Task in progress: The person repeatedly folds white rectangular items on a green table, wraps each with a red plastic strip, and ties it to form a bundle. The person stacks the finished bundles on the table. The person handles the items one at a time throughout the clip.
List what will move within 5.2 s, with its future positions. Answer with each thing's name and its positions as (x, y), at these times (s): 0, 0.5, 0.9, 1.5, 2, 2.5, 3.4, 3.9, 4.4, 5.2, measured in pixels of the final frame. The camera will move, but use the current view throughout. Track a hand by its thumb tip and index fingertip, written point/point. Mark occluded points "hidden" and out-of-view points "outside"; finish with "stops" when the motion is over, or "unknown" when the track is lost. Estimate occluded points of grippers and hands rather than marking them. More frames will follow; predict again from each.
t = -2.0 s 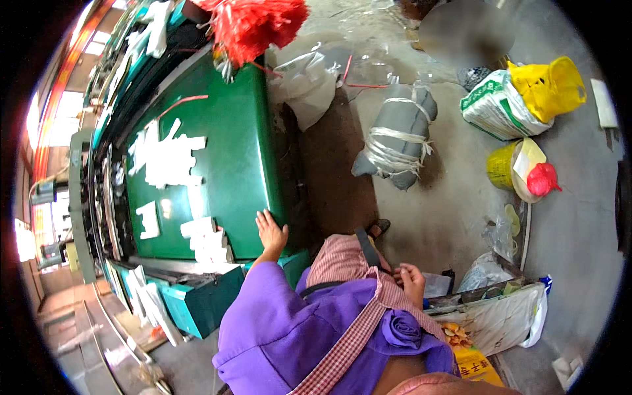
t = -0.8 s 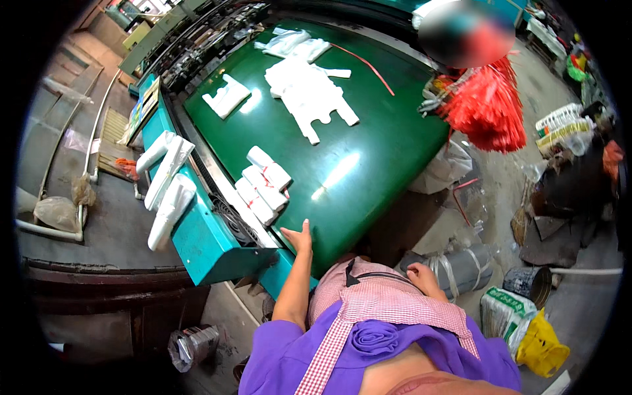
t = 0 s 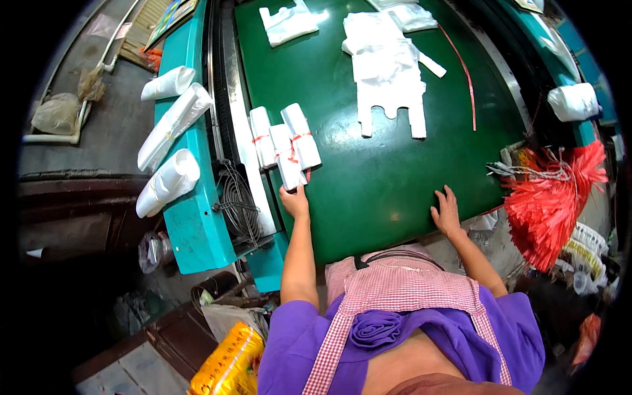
tied white bag bundle: (263, 137) (259, 140) (262, 141) (256, 121) (254, 114) stops
tied white bag bundle: (286, 156) (279, 138) (286, 144) (271, 123) (267, 114) stops
tied white bag bundle: (301, 136) (301, 136) (301, 136) (291, 117) (285, 111) stops
stack of white plastic bags: (388, 82) (388, 82) (388, 82) (388, 82) (388, 84) (393, 138) (399, 178) (395, 169) (394, 169) (404, 200)
left hand: (299, 184)/(284, 184) (271, 167)/(265, 157) (276, 163)/(259, 149) (270, 137)/(260, 135) (301, 139)/(292, 123) (383, 212)/(384, 190) (389, 204)/(389, 198) (388, 200)/(386, 195) (387, 198)/(391, 190) (393, 216)/(398, 206)
right hand: (434, 209)/(438, 191) (430, 177)/(428, 162) (428, 177)/(425, 160) (301, 149)/(297, 126) (397, 121)/(396, 111) (402, 179)/(403, 166) (419, 210)/(414, 205) (400, 195)/(395, 176) (421, 227)/(413, 205) (426, 218)/(416, 202)

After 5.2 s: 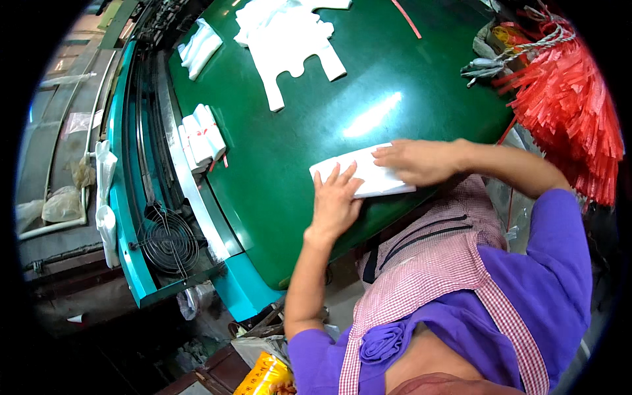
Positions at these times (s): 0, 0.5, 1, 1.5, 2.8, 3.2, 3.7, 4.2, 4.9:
stack of white plastic bags: (362, 172) (358, 175) (348, 213) (367, 194) (358, 170) (240, 112) stops
stack of white plastic bags: (293, 47) (293, 47) (293, 47) (293, 47) (293, 47) (298, 42) (338, 144) (346, 152) (339, 158)
red plastic strip: hidden hidden (390, 136) (349, 138) (319, 166) (240, 104) stops
left hand: (358, 199)/(360, 183) (358, 175)/(353, 160) (359, 215)/(359, 196) (361, 186)/(366, 167) (272, 159)/(271, 156) (268, 166)/(265, 162) (378, 240)/(364, 203) (337, 238)/(347, 228) (362, 216)/(368, 199)
right hand: (401, 185)/(379, 168) (376, 157)/(375, 145) (392, 185)/(391, 185) (363, 176)/(367, 195) (353, 170)/(335, 155) (290, 74)/(295, 62) (349, 185)/(331, 165) (436, 203)/(410, 185) (376, 185)/(361, 171)

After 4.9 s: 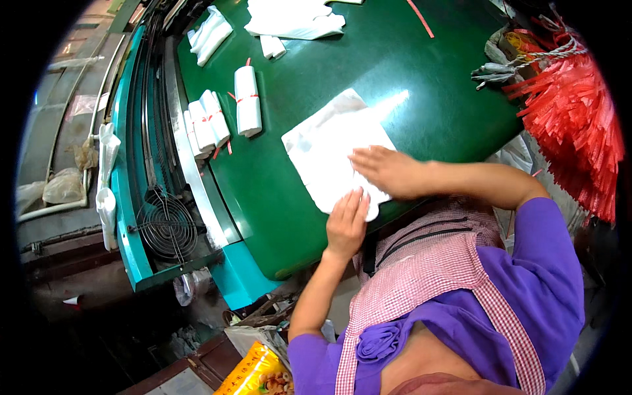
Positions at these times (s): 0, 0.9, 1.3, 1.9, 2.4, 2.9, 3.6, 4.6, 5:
stack of white plastic bags: (248, 101) (248, 101) (248, 101) (248, 101) (248, 101) (248, 101) (248, 101) (249, 99) (226, 116)
stack of white plastic bags: (339, 153) (351, 168) (352, 166) (372, 177) (389, 193) (331, 174) (370, 176) (293, 100) (232, 116)
red plastic strip: (422, 18) (422, 18) (422, 18) (422, 18) (394, 15) (355, 180) (333, 153) (302, 100) (235, 108)
left hand: (359, 211)/(365, 195) (340, 204)/(348, 190) (339, 179)/(349, 165) (342, 186)/(336, 175) (382, 200)/(376, 185) (331, 174)/(325, 159) (345, 174)/(347, 174) (259, 120)/(242, 112) (245, 130)/(235, 119)
right hand: (375, 181)/(360, 166) (376, 136)/(363, 132) (388, 161)/(369, 160) (379, 173)/(382, 158) (400, 36)/(398, 36) (411, 211)/(409, 206) (367, 212)/(367, 207) (318, 111)/(312, 91) (252, 111)/(248, 111)

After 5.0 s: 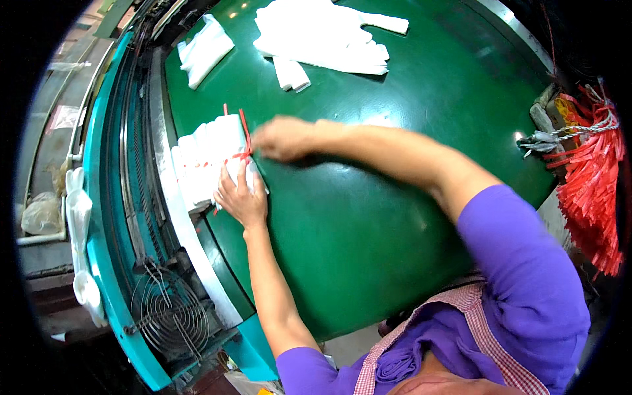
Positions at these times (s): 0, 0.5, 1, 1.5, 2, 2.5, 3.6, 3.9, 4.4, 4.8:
stack of white plastic bags: (321, 39) (369, 90) (407, 211) (423, 203) (417, 198) (408, 185) (423, 226) (427, 239) (435, 235) (398, 278)
left hand: (253, 176)/(241, 160) (268, 180)/(251, 164) (400, 311)/(406, 290) (401, 286)/(414, 280) (415, 259)/(422, 244) (412, 222)/(407, 212) (403, 240)/(414, 225) (407, 269)/(423, 246) (423, 244)/(418, 220) (400, 279)/(397, 264)
right hand: (263, 152)/(258, 151) (393, 131)/(398, 117) (405, 210)/(390, 176) (487, 248)/(474, 246) (435, 251)/(434, 242) (430, 241)/(422, 207) (458, 226)/(437, 224) (454, 266)/(455, 242) (511, 178)/(506, 164) (476, 184)/(470, 184)

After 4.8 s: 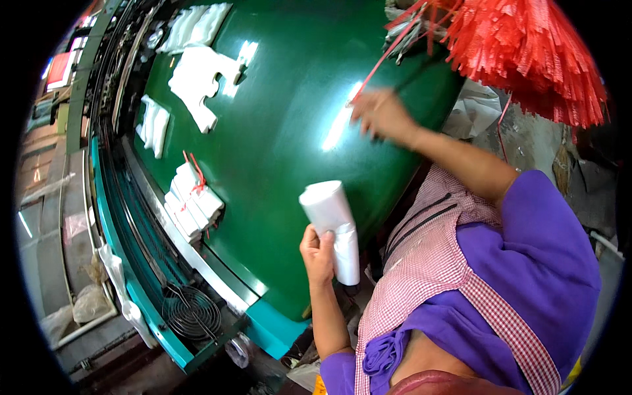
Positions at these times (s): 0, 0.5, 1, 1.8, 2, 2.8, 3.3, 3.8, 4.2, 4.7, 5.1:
stack of white plastic bags: (334, 229) (318, 219) (335, 201) (330, 217) (285, 195) (209, 176) stops
stack of white plastic bags: (200, 79) (200, 79) (200, 79) (200, 79) (200, 79) (245, 112) (304, 164) (309, 177) (299, 171) (299, 179) (305, 181)
red plastic strip: (380, 61) (274, 177) (282, 204) (308, 211) (292, 185) (208, 172) stops
left hand: (332, 230)/(328, 219) (315, 214)/(311, 199) (314, 205)/(313, 199) (279, 203)/(278, 205) (251, 212)/(241, 210) (249, 214)/(235, 214) (366, 244)/(344, 214) (333, 250)/(337, 241) (330, 206)/(320, 197) (326, 203)/(324, 198) (334, 215)/(326, 204)
right hand: (358, 119)/(356, 122) (362, 236)/(358, 227) (339, 219)/(334, 213) (349, 224)/(335, 217) (297, 185)/(274, 175) (265, 121)/(266, 118) (284, 162)/(264, 143) (405, 191)/(382, 193) (340, 194)/(340, 185) (334, 196)/(313, 180) (366, 222)/(340, 209)

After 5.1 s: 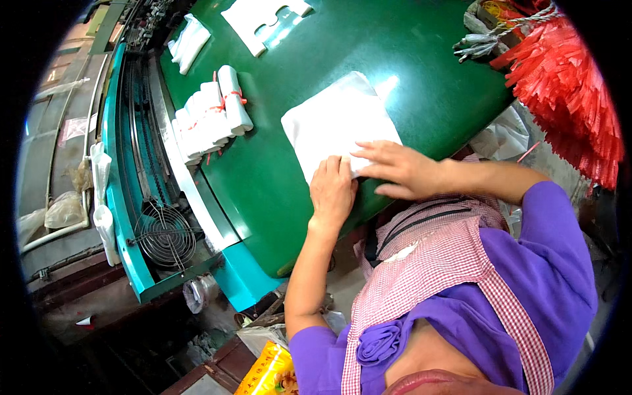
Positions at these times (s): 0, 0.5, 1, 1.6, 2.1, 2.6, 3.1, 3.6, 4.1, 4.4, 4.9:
stack of white plastic bags: (341, 126) (363, 181) (375, 170) (406, 155) (364, 195) (315, 159) (355, 166) (340, 169) (338, 190) (278, 117) (218, 98)
red plastic strip: hidden hidden hidden hidden (438, 89) (346, 170) (316, 151) (334, 137) (335, 169) (313, 103) (247, 85)
left hand: (349, 176)/(346, 161) (346, 209)/(353, 193) (358, 197)/(362, 180) (364, 175)/(358, 157) (343, 208)/(346, 192) (316, 164)/(316, 153) (338, 164)/(337, 154) (355, 175)/(353, 175) (305, 149)/(302, 153) (257, 131)/(247, 128) (257, 117)/(246, 105)
right hand: (381, 191)/(362, 168) (389, 178)/(365, 170) (403, 183)/(384, 165) (417, 93)/(411, 83) (387, 164)/(382, 166) (385, 199)/(380, 188) (364, 176)/(355, 168) (347, 162)/(338, 164) (370, 193)/(361, 180) (317, 117)/(299, 97) (276, 37)/(273, 27)

